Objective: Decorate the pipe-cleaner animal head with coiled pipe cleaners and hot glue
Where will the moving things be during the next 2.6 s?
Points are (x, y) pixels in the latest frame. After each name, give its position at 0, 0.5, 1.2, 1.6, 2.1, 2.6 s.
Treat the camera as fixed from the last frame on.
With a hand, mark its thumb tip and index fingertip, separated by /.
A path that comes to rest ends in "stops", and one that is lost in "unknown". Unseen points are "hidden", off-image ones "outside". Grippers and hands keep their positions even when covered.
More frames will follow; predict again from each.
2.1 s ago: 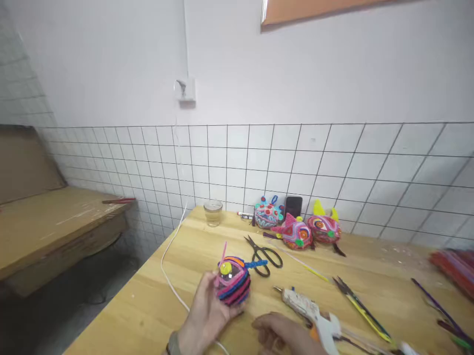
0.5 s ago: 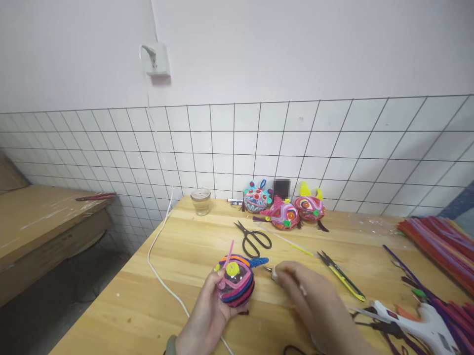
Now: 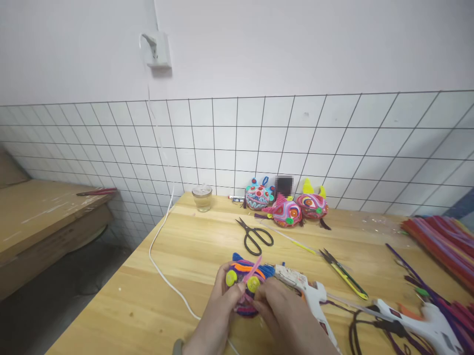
striped pipe-cleaner animal head with blue ears: (247, 286) (234, 276) (229, 270) (220, 259) (218, 256) (211, 254)
short pink pipe cleaner piece: (254, 268) (233, 250) (240, 254) (226, 245) (223, 241) (220, 239)
left hand: (244, 278)/(241, 266) (228, 265)/(231, 264) (232, 266)/(221, 251) (220, 256)/(210, 245) (216, 252)/(207, 243) (211, 251)/(203, 242)

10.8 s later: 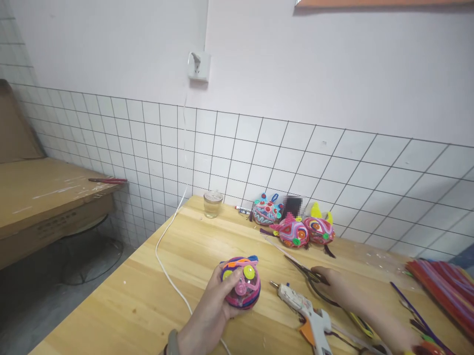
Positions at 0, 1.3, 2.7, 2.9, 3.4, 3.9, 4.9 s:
striped pipe-cleaner animal head with blue ears: (241, 283) (251, 292) (253, 293) (253, 293) (253, 292) (244, 278) (242, 275)
left hand: (240, 270)/(240, 265) (251, 287)/(251, 271) (248, 281)/(253, 268) (247, 281)/(254, 267) (245, 280)/(249, 266) (239, 270)/(242, 267) (240, 273)/(241, 268)
right hand: (321, 284)/(309, 276) (285, 263)/(277, 265) (275, 297)/(265, 280) (276, 298)/(265, 281) (287, 289)/(276, 276) (361, 260)/(350, 250) (331, 298)/(311, 287)

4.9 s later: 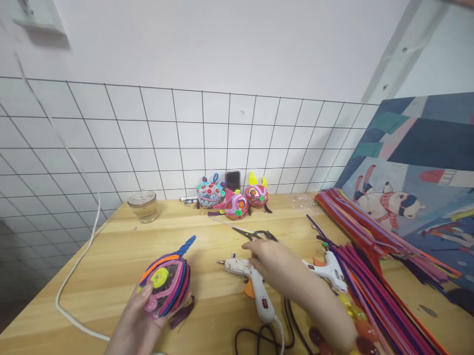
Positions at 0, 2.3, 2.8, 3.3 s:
right hand: (257, 258)/(244, 256) (356, 269)/(360, 271) (321, 232)/(322, 227) unknown

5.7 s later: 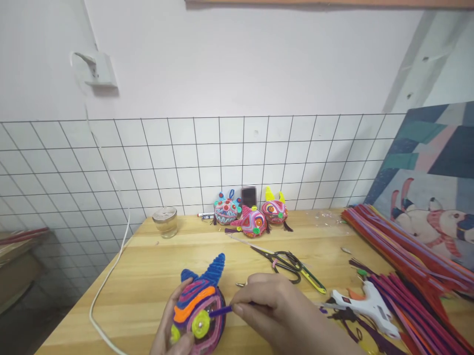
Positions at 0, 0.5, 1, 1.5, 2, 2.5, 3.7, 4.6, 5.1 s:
striped pipe-cleaner animal head with blue ears: hidden hidden (201, 317) (203, 321) (203, 322) (201, 316) (192, 315) (190, 312) (189, 311)
dark purple pipe cleaner: (226, 310) (227, 308) (228, 300) (224, 310) (302, 309) (239, 303) (286, 331) (207, 315) (202, 313)
right hand: (238, 306)/(233, 323) (236, 307)/(229, 326) (238, 299)/(235, 318) (231, 309)/(224, 324) (228, 315)/(221, 329) (223, 306)/(220, 316) (217, 311)/(213, 324) (219, 311)/(205, 322) (215, 329)/(198, 311)

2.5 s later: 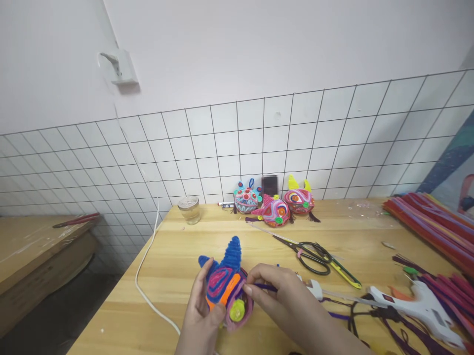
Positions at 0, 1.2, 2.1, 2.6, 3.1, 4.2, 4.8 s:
striped pipe-cleaner animal head with blue ears: (227, 294) (220, 292) (218, 290) stops
dark purple pipe cleaner: (265, 287) (319, 320) (235, 294) (230, 292) (250, 346) (242, 338) (237, 336)
left hand: (221, 298)/(212, 262) (228, 292)/(211, 269) (225, 290)/(205, 270) (220, 287)/(204, 268) (213, 288)/(204, 267) stops
right hand: (248, 288)/(245, 296) (242, 292)/(239, 303) (245, 292)/(232, 300) (241, 307)/(224, 289) (238, 308)/(220, 289) (237, 307)/(224, 283) (231, 309)/(227, 282)

